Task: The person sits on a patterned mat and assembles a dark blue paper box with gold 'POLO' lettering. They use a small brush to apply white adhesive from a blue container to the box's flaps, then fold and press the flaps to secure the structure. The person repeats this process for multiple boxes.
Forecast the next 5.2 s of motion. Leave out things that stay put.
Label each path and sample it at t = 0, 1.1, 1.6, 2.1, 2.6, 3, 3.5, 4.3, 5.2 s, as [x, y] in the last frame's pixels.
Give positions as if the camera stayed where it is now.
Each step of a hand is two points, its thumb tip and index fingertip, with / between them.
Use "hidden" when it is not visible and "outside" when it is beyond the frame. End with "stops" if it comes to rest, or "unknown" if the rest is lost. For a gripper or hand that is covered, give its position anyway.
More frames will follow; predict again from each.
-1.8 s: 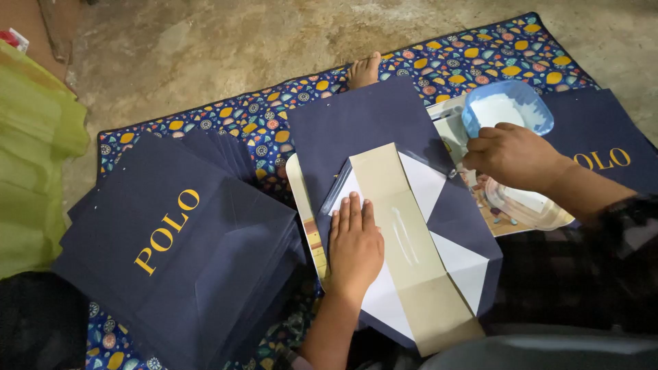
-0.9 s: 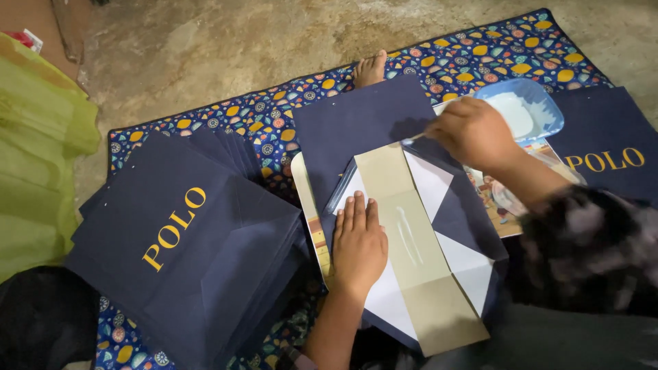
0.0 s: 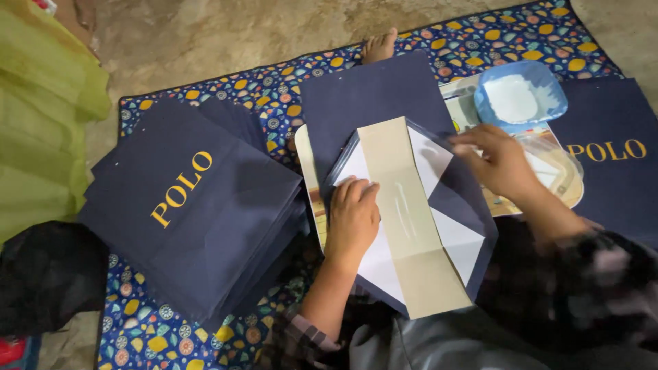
dark blue POLO paper bag with open bottom flaps: [396, 185] [395, 183] [395, 182] [395, 180] [393, 179] stops
small crumpled white cloth: hidden [475, 135] [475, 140] [449, 162] [427, 204] [432, 165] [335, 196] [361, 217] [372, 215]
left hand: [373, 196]/[379, 183] [391, 207]/[383, 180] [390, 213]/[381, 180] [390, 212]/[381, 180] [390, 212]/[381, 180] [391, 212]/[379, 176] [313, 209]/[297, 166] [326, 219]/[312, 165] [339, 204]/[322, 160]
right hand: [451, 147]/[449, 138] [421, 227]/[416, 195] [470, 151]/[473, 140] [454, 162]/[451, 152] [431, 210]/[427, 209] [435, 165]/[433, 162] [340, 195]/[341, 197] [366, 214]/[364, 218] [379, 218]/[377, 217]

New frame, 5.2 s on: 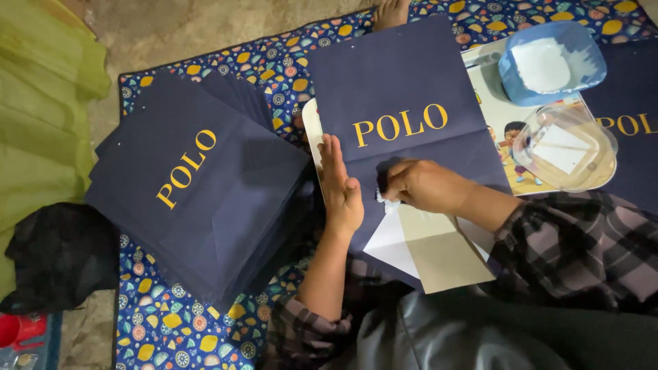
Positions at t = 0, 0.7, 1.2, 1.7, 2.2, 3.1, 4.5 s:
dark blue POLO paper bag with open bottom flaps: [407, 156] [407, 155] [409, 157] [409, 159] [379, 128] [384, 133] [378, 123]
small glue brush: [562, 147] [562, 147] [562, 147] [556, 148] [550, 149] [572, 86] [564, 77]
small crumpled white cloth: [387, 198] [411, 193] [457, 157] [491, 113] [487, 124] stops
left hand: [352, 187]/[332, 139] [369, 181]/[348, 138] [380, 178]/[365, 143] [401, 194]/[392, 159] [372, 158]/[360, 127] [396, 216]/[368, 163] [388, 191]/[359, 146]
right hand: [392, 200]/[390, 199] [418, 193]/[412, 192] [459, 158]/[458, 155] [502, 127]/[497, 125] [557, 159]/[559, 147] [603, 86]/[594, 81] [593, 73]/[588, 83]

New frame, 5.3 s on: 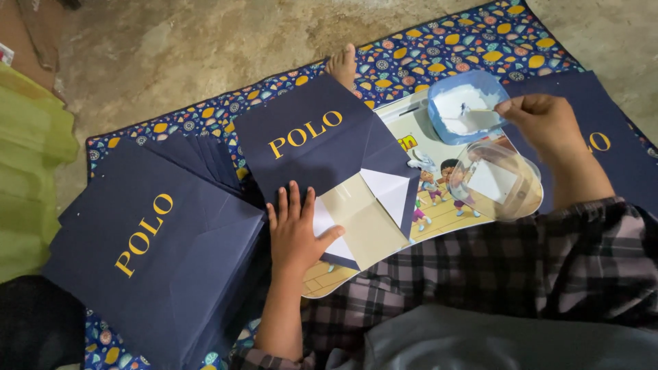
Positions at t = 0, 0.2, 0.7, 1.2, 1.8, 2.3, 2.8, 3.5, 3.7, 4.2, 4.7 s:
small glue brush: [481, 110] [476, 118] [427, 179] [410, 214] [427, 171] [427, 174] [417, 207] [418, 186] [423, 175] [416, 216] [417, 200]
right hand: [500, 106]/[500, 111] [495, 113]/[508, 132] [444, 172]/[446, 174] [422, 209]/[427, 206] [441, 166]/[443, 163] [441, 168]/[442, 164] [436, 200]/[435, 194] [435, 184]/[435, 179] [440, 177]/[443, 173] [431, 213]/[434, 207] [434, 196]/[438, 203]

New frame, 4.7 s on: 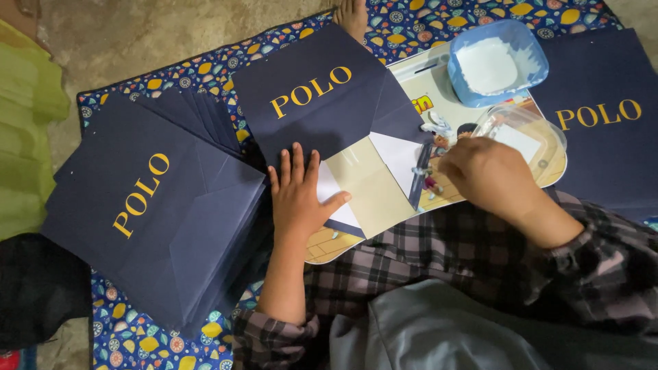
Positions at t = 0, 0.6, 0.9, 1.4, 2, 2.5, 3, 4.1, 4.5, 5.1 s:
small glue brush: [429, 171] [426, 185] [446, 135] [504, 73] [511, 78] [500, 97] [416, 204] [421, 206] [417, 210] [383, 227]
right hand: [448, 167]/[451, 174] [441, 181]/[440, 184] [473, 136]/[466, 138] [519, 51]/[542, 51] [531, 74]/[533, 80] [522, 89]/[514, 92] [442, 194]/[436, 194] [440, 204]/[437, 200] [439, 206]/[431, 204] [398, 222]/[398, 219]

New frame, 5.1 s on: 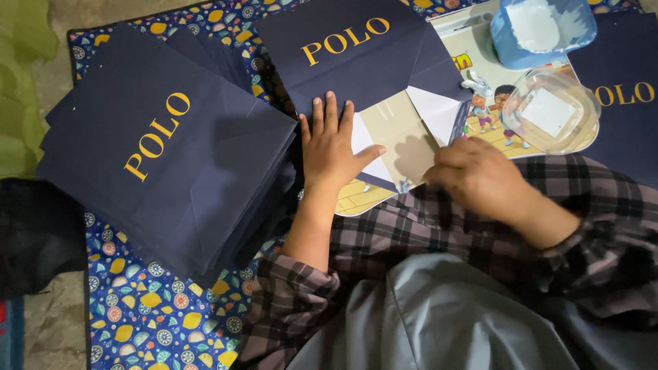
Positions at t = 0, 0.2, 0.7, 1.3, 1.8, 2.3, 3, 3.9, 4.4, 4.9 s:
small glue brush: [414, 185] [451, 170] [408, 181] [435, 166] [439, 164] [390, 179] [344, 171] [399, 178] [357, 176] [434, 198]
left hand: [384, 150]/[348, 104] [384, 150]/[348, 105] [384, 150]/[348, 104] [382, 151]/[346, 104] [382, 150]/[347, 105] [365, 146]/[355, 98] [354, 158]/[358, 100] [349, 158]/[357, 98] stops
right hand: [432, 179]/[430, 178] [464, 159]/[465, 159] [416, 175]/[420, 176] [447, 154]/[454, 156] [466, 142]/[452, 151] [400, 171]/[411, 170] [345, 168]/[359, 164] [411, 169]/[416, 168] [366, 174]/[376, 173] [451, 188]/[455, 190]

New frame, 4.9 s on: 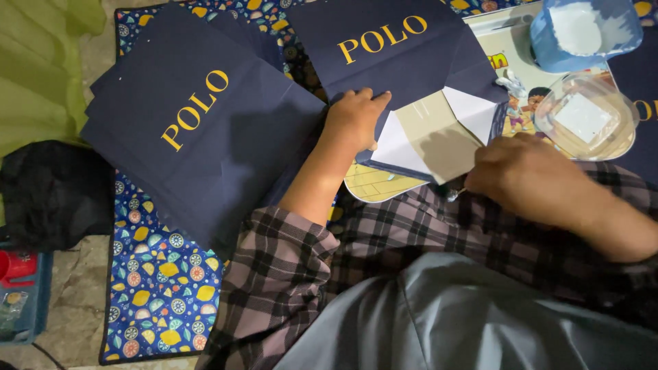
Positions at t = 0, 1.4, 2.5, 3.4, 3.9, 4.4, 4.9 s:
small glue brush: [459, 192] [412, 168] [404, 167] [413, 181] [479, 184] [464, 175] [577, 115]
left hand: [373, 147]/[386, 95] [370, 145]/[384, 96] [370, 146]/[383, 97] [369, 145]/[382, 97] [367, 148]/[380, 97] [365, 148]/[378, 98] [362, 156]/[376, 117]
right hand: [476, 183]/[481, 187] [422, 162]/[432, 158] [418, 161]/[426, 158] [421, 169]/[427, 176] [492, 176]/[497, 175] [479, 169]/[489, 171] [602, 115]/[604, 113]

